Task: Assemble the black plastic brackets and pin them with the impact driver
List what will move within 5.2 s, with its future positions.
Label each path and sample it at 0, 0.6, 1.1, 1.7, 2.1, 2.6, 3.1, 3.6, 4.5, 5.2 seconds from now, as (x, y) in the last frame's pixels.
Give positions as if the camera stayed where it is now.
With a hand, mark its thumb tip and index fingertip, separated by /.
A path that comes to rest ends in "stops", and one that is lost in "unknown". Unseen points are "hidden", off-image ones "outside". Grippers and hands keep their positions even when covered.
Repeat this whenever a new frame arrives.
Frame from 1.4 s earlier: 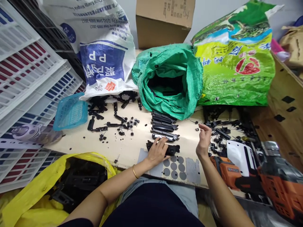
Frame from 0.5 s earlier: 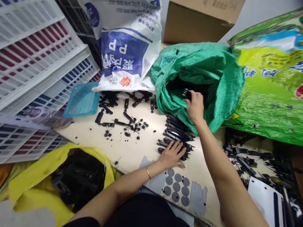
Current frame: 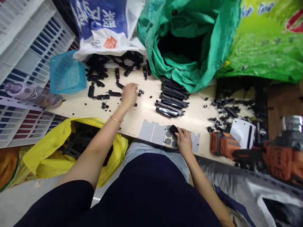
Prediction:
black plastic bracket body: (174, 131) (180, 134) (178, 131) (171, 132) (172, 132) (172, 132) (172, 132) (174, 139) (173, 137) (179, 136)
short black plastic link: (121, 86) (150, 114) (156, 123) (163, 129) (165, 128) (166, 129) (166, 128) (166, 129) (166, 127) hidden
long forked black plastic arm: hidden hidden hidden hidden hidden hidden hidden hidden (194, 140) (200, 129)
left hand: (137, 91)/(139, 88) (147, 110)/(147, 113) (157, 126)/(154, 119) (166, 130)/(166, 125) (167, 129)/(167, 125) (166, 125)/(168, 122) (169, 128)/(171, 125) (168, 129)/(171, 125) (168, 127)/(170, 125) (171, 135)/(174, 133)
right hand: (176, 134)/(174, 128) (177, 139)/(171, 136) (178, 129)/(186, 121) (170, 135)/(171, 122) (170, 135)/(171, 123) (170, 135)/(170, 123) (171, 135)/(171, 122) (209, 109)/(210, 103) (197, 126)/(204, 126) (192, 133)/(194, 133)

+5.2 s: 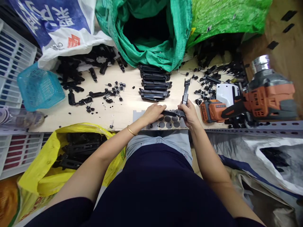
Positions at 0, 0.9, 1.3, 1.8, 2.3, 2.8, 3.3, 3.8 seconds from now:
black plastic bracket body: (169, 113) (163, 118) (166, 121) (158, 115) (156, 114) (155, 110) stops
long forked black plastic arm: (185, 98) (180, 96) (182, 98) (181, 106) (178, 113) stops
small black-headed metal pin: (112, 125) (112, 125) (112, 125) (112, 125) (112, 125) (112, 125) (109, 121) (137, 106)
left hand: (162, 116)/(164, 112) (163, 126)/(162, 120) (165, 126)/(165, 122) (156, 119)/(160, 113) (158, 116)/(160, 110) (161, 114)/(164, 108) (110, 125)/(109, 122) (135, 108)/(139, 105)
right hand: (179, 105)/(182, 105) (170, 101)/(171, 106) (173, 104)/(174, 109) (171, 106)/(170, 112) (163, 116)/(161, 110) (190, 87)/(192, 83) (192, 79)/(192, 76) (169, 105)/(168, 103)

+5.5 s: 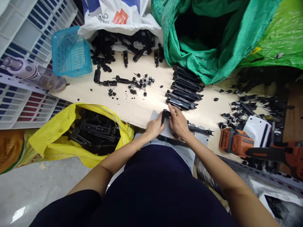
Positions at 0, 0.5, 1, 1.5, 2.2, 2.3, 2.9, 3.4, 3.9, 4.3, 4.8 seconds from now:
folded black plastic bracket: (179, 105) (179, 105) (179, 105) (179, 105) (179, 105) (179, 105) (179, 105) (179, 105) (176, 107) (174, 118) (174, 124)
black plastic bracket body: (171, 117) (172, 117) (172, 117) (171, 118) (174, 125) (174, 130) (190, 154) (191, 116) (178, 115) (174, 128) (172, 131)
long forked black plastic arm: (198, 130) (198, 130) (198, 130) (198, 130) (204, 141) (198, 144) (202, 161) hidden hidden hidden hidden
black bracket with shiny streak: (181, 100) (181, 100) (181, 100) (181, 100) (181, 100) (181, 100) (181, 100) (181, 100) (181, 100) (181, 100) (176, 119)
folded black plastic bracket: (186, 92) (186, 92) (186, 92) (186, 92) (186, 92) (186, 92) (186, 92) (186, 92) (184, 95) (184, 105) (183, 109)
folded black plastic bracket: (187, 80) (187, 80) (187, 80) (187, 80) (187, 80) (187, 80) (187, 80) (187, 80) (189, 84) (188, 91) (192, 91)
left hand: (163, 124)/(161, 112) (164, 123)/(161, 111) (164, 123)/(159, 111) (165, 122)/(160, 111) (166, 132)/(186, 125) (169, 133)/(186, 125) (209, 180)/(201, 152) (191, 121)/(193, 108) (186, 124)/(190, 106) (180, 137)/(187, 119) (165, 105)/(168, 98)
right hand: (171, 118)/(167, 105) (174, 118)/(169, 105) (172, 119)/(165, 108) (172, 121)/(164, 110) (190, 140)/(190, 135) (187, 142)/(187, 138) (216, 177)/(203, 176) (201, 113)/(193, 103) (182, 79)/(183, 72) (180, 90)/(181, 83) (212, 110)/(210, 104)

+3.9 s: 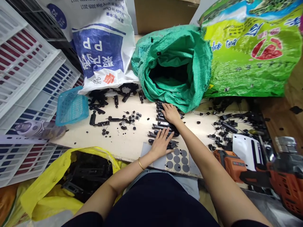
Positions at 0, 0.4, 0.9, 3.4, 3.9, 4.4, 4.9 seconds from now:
orange and grey impact driver: (272, 177) (272, 177) (272, 177) (194, 118) (186, 123) (187, 136) (187, 145)
folded black plastic bracket: (161, 136) (162, 146) (161, 153) stops
black plastic bracket body: (164, 144) (163, 157) (159, 163) (158, 159) stops
black bracket with shiny streak: (164, 128) (164, 128) (164, 146) hidden hidden hidden hidden
folded black plastic bracket: (168, 121) (169, 131) (169, 135) hidden hidden hidden hidden
folded black plastic bracket: (169, 112) (170, 118) (172, 118) stops
left hand: (174, 151)/(173, 132) (172, 166)/(173, 145) (149, 137)/(152, 129) (183, 131)/(176, 121) (182, 131)/(177, 125) (182, 142)/(176, 138) (181, 150)/(176, 143)
right hand: (161, 110)/(161, 104) (161, 120)/(162, 113) (192, 135)/(190, 127) (170, 120)/(168, 117) (164, 128)/(160, 122) (165, 141)/(163, 137) (165, 152)/(163, 148)

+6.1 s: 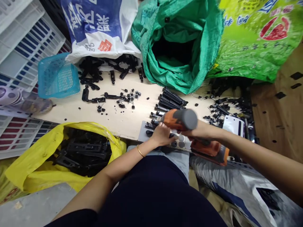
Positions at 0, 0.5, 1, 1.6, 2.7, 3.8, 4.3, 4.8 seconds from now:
orange and grey impact driver: hidden (217, 105) (224, 111) (223, 119) (208, 131) (230, 161) hidden hidden
left hand: (176, 133)/(173, 119) (174, 101)/(175, 93) (174, 102)/(175, 93) (174, 103)/(176, 94) (168, 118)/(174, 111) (170, 137)/(171, 130) (172, 141)/(171, 140) (170, 141)/(168, 141)

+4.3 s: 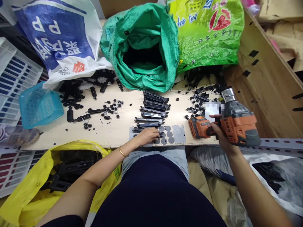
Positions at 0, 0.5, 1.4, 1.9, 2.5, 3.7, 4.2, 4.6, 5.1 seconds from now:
folded black plastic bracket: (154, 113) (154, 113) (154, 113) (154, 113) (151, 110) (150, 137) (144, 146) (152, 131) (155, 129)
left hand: (159, 138)/(159, 138) (157, 139)/(157, 139) (158, 131)/(159, 124) (159, 125)/(160, 125) (150, 122)/(156, 122) (155, 131)/(152, 117) (153, 130)/(158, 136) (157, 135)/(151, 116) (155, 135)/(153, 115)

